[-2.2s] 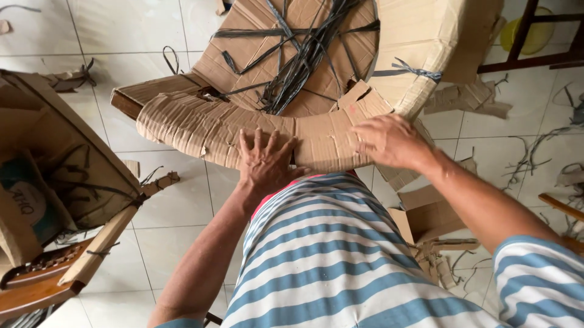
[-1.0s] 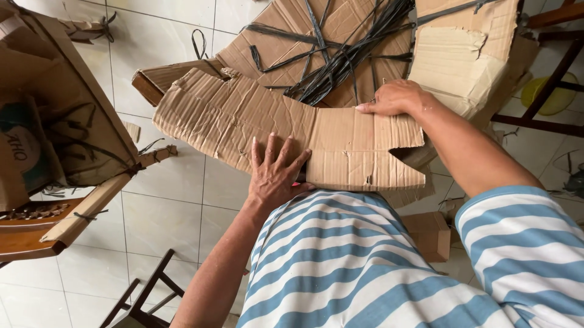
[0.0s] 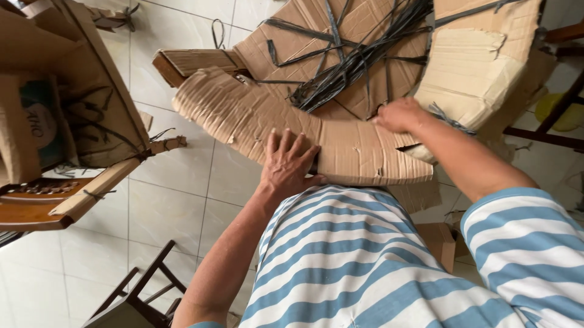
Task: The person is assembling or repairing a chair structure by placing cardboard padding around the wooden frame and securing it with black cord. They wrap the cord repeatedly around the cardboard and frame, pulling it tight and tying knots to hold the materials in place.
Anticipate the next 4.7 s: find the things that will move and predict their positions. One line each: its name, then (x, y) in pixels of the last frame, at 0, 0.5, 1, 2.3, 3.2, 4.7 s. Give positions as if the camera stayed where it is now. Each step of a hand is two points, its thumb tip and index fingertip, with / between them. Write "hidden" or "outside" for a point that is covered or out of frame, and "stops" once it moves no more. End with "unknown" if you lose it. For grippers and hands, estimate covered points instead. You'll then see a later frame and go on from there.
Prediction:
creased brown cardboard sheet: (301, 137) (298, 139) (299, 146) (293, 129) (288, 119) (275, 148)
black plastic cord strand: (301, 58) (301, 58) (301, 58) (301, 58) (314, 46) (266, 152)
left hand: (324, 181)/(318, 148) (327, 177)/(313, 157) (271, 134)/(262, 128) (298, 148)/(284, 145) (298, 140)/(285, 136) (242, 152)/(249, 154)
right hand: (373, 122)/(383, 121) (316, 158)/(316, 146) (321, 184)/(318, 151) (332, 116)/(333, 117) (334, 51)/(334, 47) (285, 118)/(297, 124)

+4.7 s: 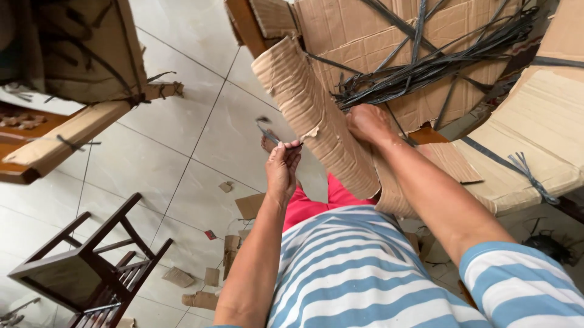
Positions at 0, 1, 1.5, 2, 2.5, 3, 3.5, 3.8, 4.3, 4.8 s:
black plastic cord strand: (299, 144) (344, 154) (338, 164) (343, 159) (328, 165) (333, 178) (337, 179) (337, 172) (339, 166) (340, 162)
left hand: (282, 143)/(290, 147) (342, 183)/(345, 183) (343, 181)/(341, 183) (338, 168)/(339, 179) (327, 165)/(326, 167) (343, 208)/(332, 195) (340, 215)/(325, 218) (327, 223)/(311, 228) (314, 221)/(323, 223) (344, 200)/(349, 193)
right hand: (345, 118)/(351, 126) (358, 194)/(361, 195) (350, 206)/(346, 197) (357, 186)/(353, 180) (343, 197)/(341, 194) (341, 190)/(346, 193) (340, 190)/(346, 189) (346, 172)/(355, 172) (352, 160)/(360, 163) (352, 157)/(357, 159)

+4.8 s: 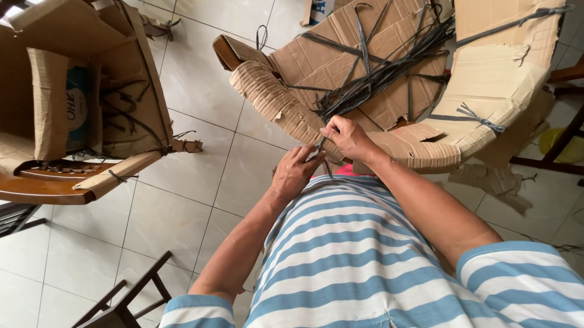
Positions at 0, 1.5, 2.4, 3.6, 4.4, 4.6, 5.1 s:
black plastic cord strand: (321, 146) (325, 131) (325, 134) (322, 138) stops
left hand: (321, 160)/(323, 153) (327, 133)/(324, 132) (327, 140)/(328, 138) (316, 143)/(322, 131) (322, 144)/(313, 128) (322, 144)/(308, 128) (318, 147)/(305, 128)
right hand: (322, 131)/(329, 134) (332, 136)/(334, 138) (324, 129)/(332, 133) (325, 143)/(327, 139) stops

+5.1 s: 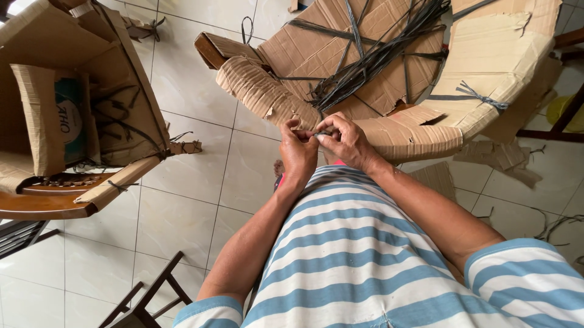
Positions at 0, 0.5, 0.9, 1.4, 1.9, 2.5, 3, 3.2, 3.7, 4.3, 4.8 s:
black plastic cord strand: hidden hidden hidden hidden hidden (366, 63) (360, 35) (358, 27) (340, 46) (265, 82) (276, 87)
left hand: (313, 141)/(297, 123) (311, 143)/(298, 126) (309, 148)/(299, 133) (301, 150)/(294, 137) (295, 81)/(294, 79) (296, 85)/(298, 80) (297, 87)/(298, 81) (297, 88)/(297, 82) (302, 81)/(301, 83) (266, 72)/(275, 79) (179, 32)/(191, 35)
right hand: (319, 137)/(319, 131) (321, 119)/(327, 126) (321, 116)/(327, 123) (329, 115)/(334, 108) (354, 93)/(349, 93) (361, 63)/(365, 55) (362, 31)/(359, 25) (363, 27)/(361, 17) (352, 56)/(354, 38) (287, 112)/(284, 111) (350, 121)/(346, 132)

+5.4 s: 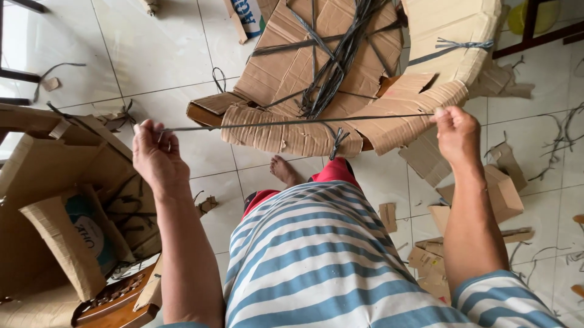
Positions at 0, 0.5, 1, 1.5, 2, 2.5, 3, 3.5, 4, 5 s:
black plastic cord strand: (297, 121) (269, 111) (283, 69) (295, 112) (294, 109) (275, 125) (273, 131) (272, 135) (270, 129) (263, 133)
left hand: (140, 127)/(149, 123) (269, 111)/(267, 115) (216, 136)/(227, 144) (261, 165)/(266, 166) (268, 164)/(273, 170) (253, 170)/(259, 178) (276, 136)/(270, 123) (279, 136)/(275, 130) (267, 130)/(266, 128) (271, 139)/(253, 123)
right hand: (440, 110)/(434, 121) (283, 144)/(277, 104) (339, 56)/(339, 66) (291, 111)/(291, 114) (290, 103)/(294, 108) (294, 100)/(301, 104) (277, 129)/(284, 129) (266, 121)/(268, 124) (275, 126)/(274, 128) (267, 132)/(263, 132)

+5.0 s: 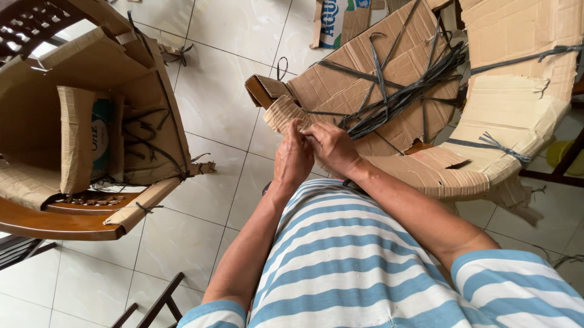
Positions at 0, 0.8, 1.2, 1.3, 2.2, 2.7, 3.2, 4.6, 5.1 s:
black plastic cord strand: (304, 136) (304, 142) (305, 142) (304, 144) (312, 148) (315, 140) (318, 140) (308, 149) (306, 150)
left hand: (308, 143)/(301, 123) (308, 150)/(300, 147) (300, 154)/(295, 156) (293, 157)/(288, 160) (305, 155)/(298, 162) (314, 143)/(315, 142) (315, 147)/(315, 142) (301, 155)/(299, 155) (305, 156)/(302, 158)
right hand: (307, 136)/(305, 135) (305, 140)/(308, 145) (310, 129)/(321, 132) (313, 129)/(323, 131) (317, 130)/(326, 136) (318, 133)/(325, 142) (317, 122)/(313, 129) (308, 134)/(311, 133) (302, 141)/(311, 151)

